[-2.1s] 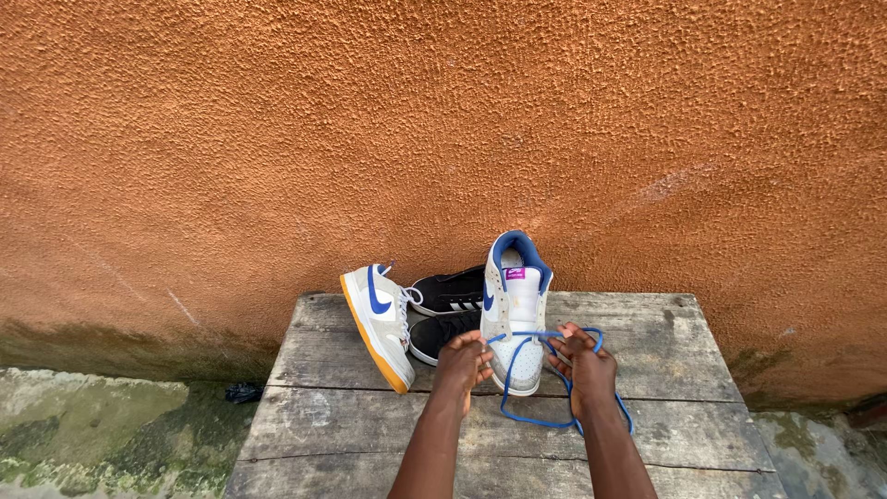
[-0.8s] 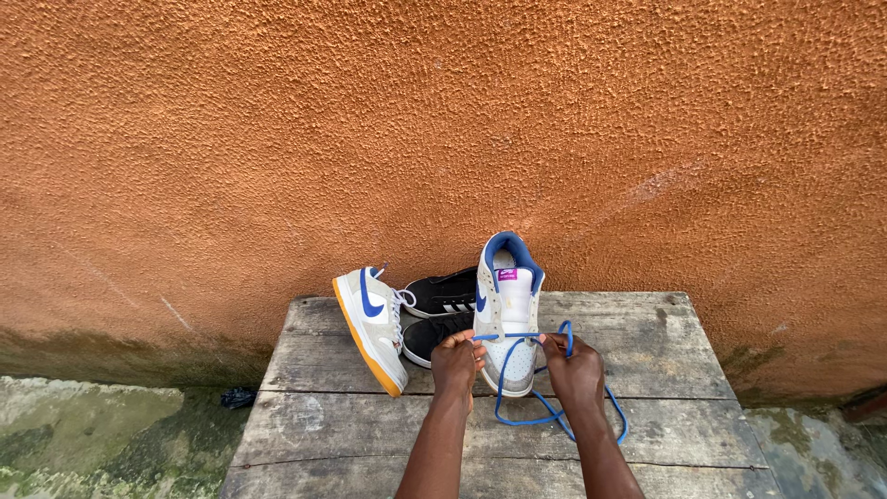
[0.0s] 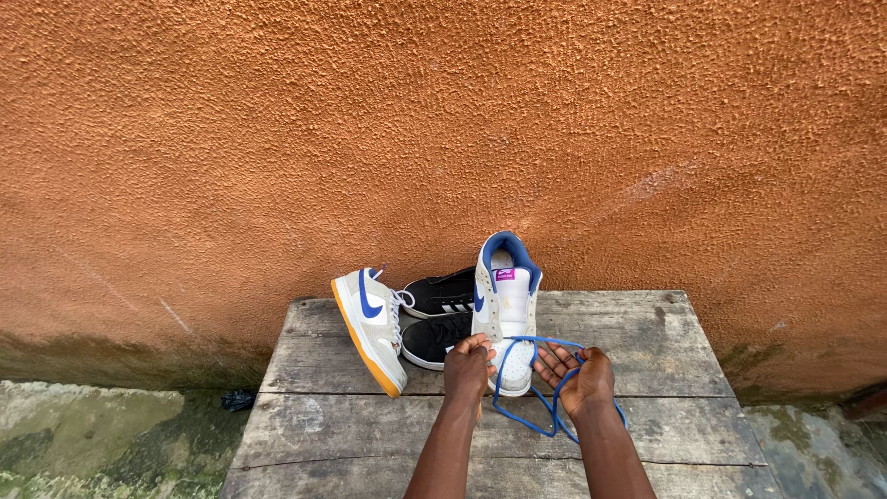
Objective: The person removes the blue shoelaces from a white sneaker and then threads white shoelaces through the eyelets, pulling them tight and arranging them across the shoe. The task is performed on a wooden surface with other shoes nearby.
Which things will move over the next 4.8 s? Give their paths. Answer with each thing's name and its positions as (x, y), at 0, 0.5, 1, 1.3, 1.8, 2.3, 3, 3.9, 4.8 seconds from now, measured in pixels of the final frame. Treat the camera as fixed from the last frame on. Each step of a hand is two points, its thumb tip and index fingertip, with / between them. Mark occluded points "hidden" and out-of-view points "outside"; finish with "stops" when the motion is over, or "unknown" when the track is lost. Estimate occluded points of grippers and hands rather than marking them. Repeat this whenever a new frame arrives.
blue shoelace: (541, 388) (555, 406) (559, 418) (557, 417) (603, 390) (602, 395) (562, 412) stops
left hand: (484, 346)/(485, 337) (509, 355)/(500, 348) (511, 361)/(503, 358) (507, 354)/(501, 353) (502, 347)/(495, 345) (496, 347)/(488, 346) stops
right hand: (588, 355)/(576, 349) (620, 353)/(618, 368) (557, 349)/(547, 359) (536, 360)/(534, 359) (516, 352)/(538, 329) (513, 348)/(533, 313) (516, 345)/(530, 312) stops

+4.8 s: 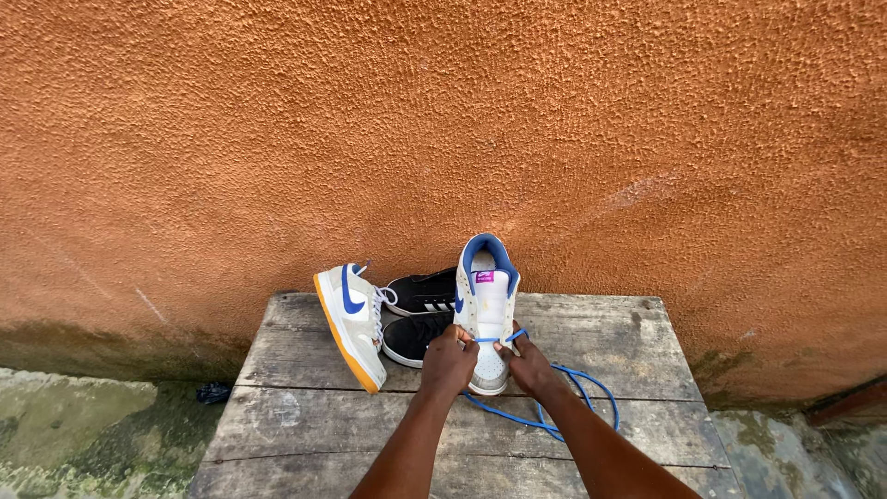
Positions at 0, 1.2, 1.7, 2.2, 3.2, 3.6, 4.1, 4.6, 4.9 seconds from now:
blue shoelace: (539, 412) (535, 416) (544, 413) (544, 409) (523, 425) (510, 422) stops
left hand: (475, 343)/(465, 342) (472, 342)/(463, 342) (474, 336)/(464, 336) (471, 340)/(462, 338) (469, 338)/(467, 336) (444, 328)/(441, 321) (444, 330)/(443, 329) (461, 333)/(458, 332) (465, 335)/(462, 334)
right hand: (497, 346)/(508, 319) (494, 346)/(508, 319) (498, 344)/(505, 317) (498, 344)/(507, 317) (497, 345)/(507, 320) (498, 345)/(507, 318) (496, 344)/(507, 318) (491, 341)/(496, 333) (523, 345)/(542, 313)

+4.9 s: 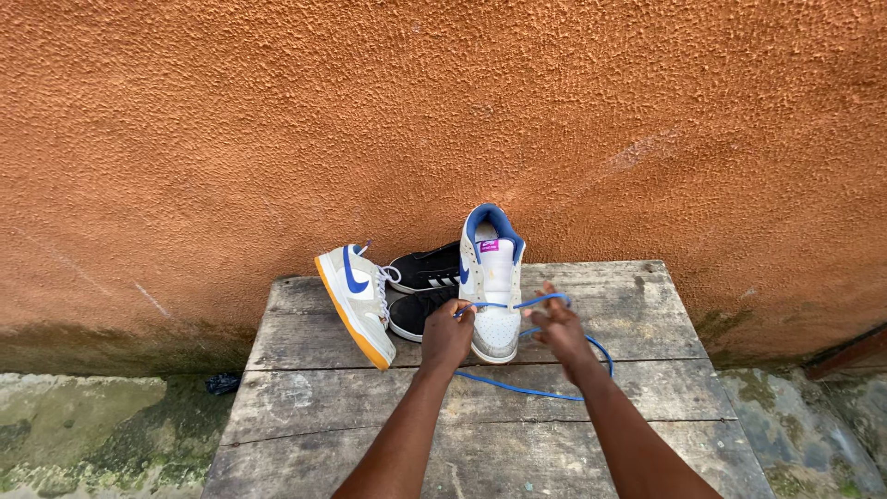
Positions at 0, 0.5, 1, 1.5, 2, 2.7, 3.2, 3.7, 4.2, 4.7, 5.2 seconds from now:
left hand: (473, 308)/(470, 308) (475, 300)/(469, 300) (472, 301)/(469, 303) (451, 303)/(453, 306) (478, 308)/(475, 309) (478, 319)/(472, 315) (464, 315)/(458, 310) (452, 307)/(448, 307) (446, 304)/(445, 301) (457, 302)/(456, 303) (481, 307)/(477, 305)
right hand: (531, 314)/(547, 282) (534, 274)/(535, 262) (503, 315)/(527, 280) (492, 328)/(530, 277) (491, 330)/(534, 282) (493, 329)/(537, 285) (496, 321)/(541, 290) stops

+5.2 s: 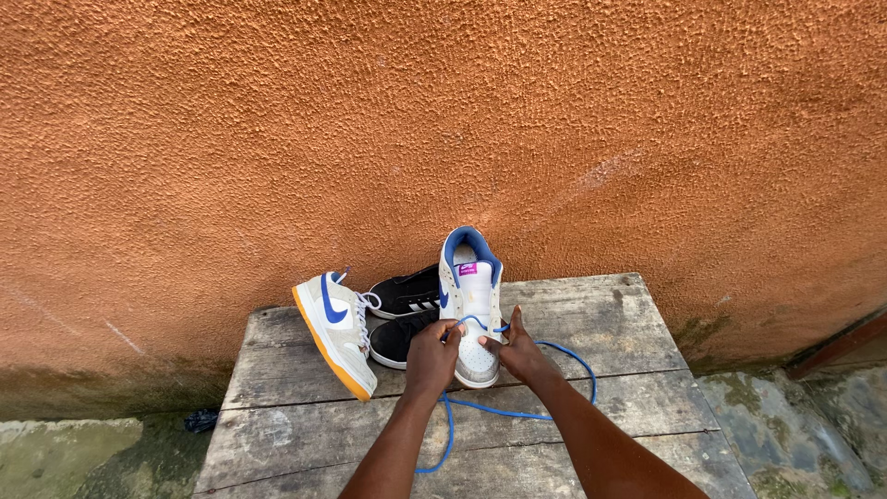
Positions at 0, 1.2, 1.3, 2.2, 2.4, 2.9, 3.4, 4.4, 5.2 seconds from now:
white and blue sneaker with white laces: (334, 333) (334, 333) (334, 333) (334, 333) (334, 333) (334, 333) (334, 333) (329, 327) (362, 322)
blue shoelace: (493, 410) (493, 407) (494, 408) (470, 424) (450, 437) (485, 487) outside (570, 442) (552, 421)
white shoelace: (362, 313) (362, 313) (362, 313) (362, 313) (362, 313) (362, 313) (362, 313) (362, 313) (374, 300)
left hand: (461, 328)/(458, 326) (422, 328)/(425, 328) (422, 330)/(425, 331) (436, 326)/(436, 320) (453, 334)/(456, 327) (473, 334)/(467, 327) (424, 350)/(424, 359) (393, 355)/(343, 341) (389, 364)/(356, 365)
right hand: (479, 339)/(521, 308) (481, 337)/(532, 311) (480, 337)/(529, 309) (480, 356)/(522, 313) (449, 376)/(471, 325) (470, 324)/(467, 318) (529, 308)/(528, 305) (497, 349)/(504, 351) (483, 362)/(485, 368)

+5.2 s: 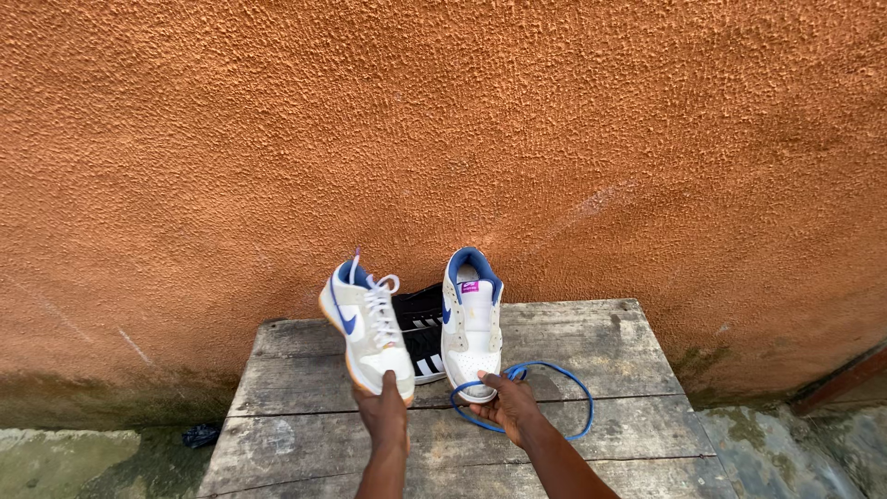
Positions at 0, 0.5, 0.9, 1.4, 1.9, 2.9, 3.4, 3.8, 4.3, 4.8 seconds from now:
white and blue sneaker with exposed tongue: (471, 324) (508, 318) (550, 314) (558, 344) (559, 335) stops
white and blue sneaker with white laces: (367, 331) (437, 323) (474, 315) (484, 327) (472, 322) (471, 327) (466, 327) (464, 326) (471, 330) (473, 331)
blue shoelace: (534, 381) (565, 384) (587, 375) (578, 383) (597, 348) stops
white shoelace: (380, 310) (446, 304) (481, 295) (488, 311) (477, 309) (474, 314) (469, 312) (467, 312) (471, 306) (477, 290)
left hand: (391, 372)/(360, 373) (445, 372)/(432, 359) (482, 364)/(468, 350) (487, 372)/(474, 361) (473, 368)/(461, 355) (465, 374)/(458, 361) (456, 373)/(456, 362) (458, 372)/(455, 362) (466, 301)/(457, 289) (476, 294)/(473, 286)
right hand: (482, 373)/(484, 380) (538, 369)/(528, 372) (571, 363)/(564, 370) (579, 391)/(575, 401) (549, 374)/(606, 355) (505, 331)/(495, 341) (468, 351)/(492, 337) (468, 355)/(491, 341) (489, 313)/(488, 286) (486, 300)/(477, 294)

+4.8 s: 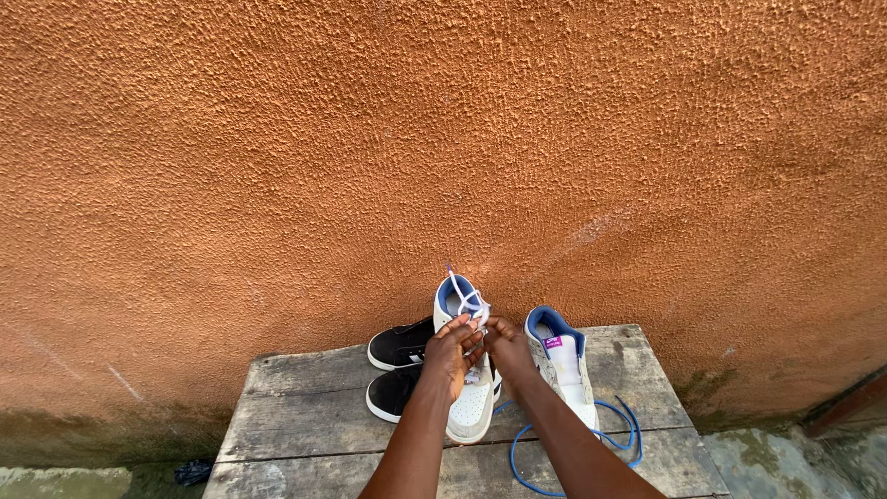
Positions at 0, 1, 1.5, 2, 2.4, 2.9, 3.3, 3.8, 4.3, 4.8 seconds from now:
white shoelace: (474, 319) (457, 341) (469, 346) (467, 349) (463, 346) (465, 345) (468, 345) (471, 346) (458, 347) (462, 345)
left hand: (473, 325)/(470, 316) (392, 333)/(397, 330) (461, 333)/(465, 324) (458, 333)/(455, 333) (455, 339)/(452, 325) (449, 332)/(446, 332) (461, 336)/(453, 338) (462, 341)/(462, 337) (426, 357)/(412, 352) (418, 316)/(394, 301)

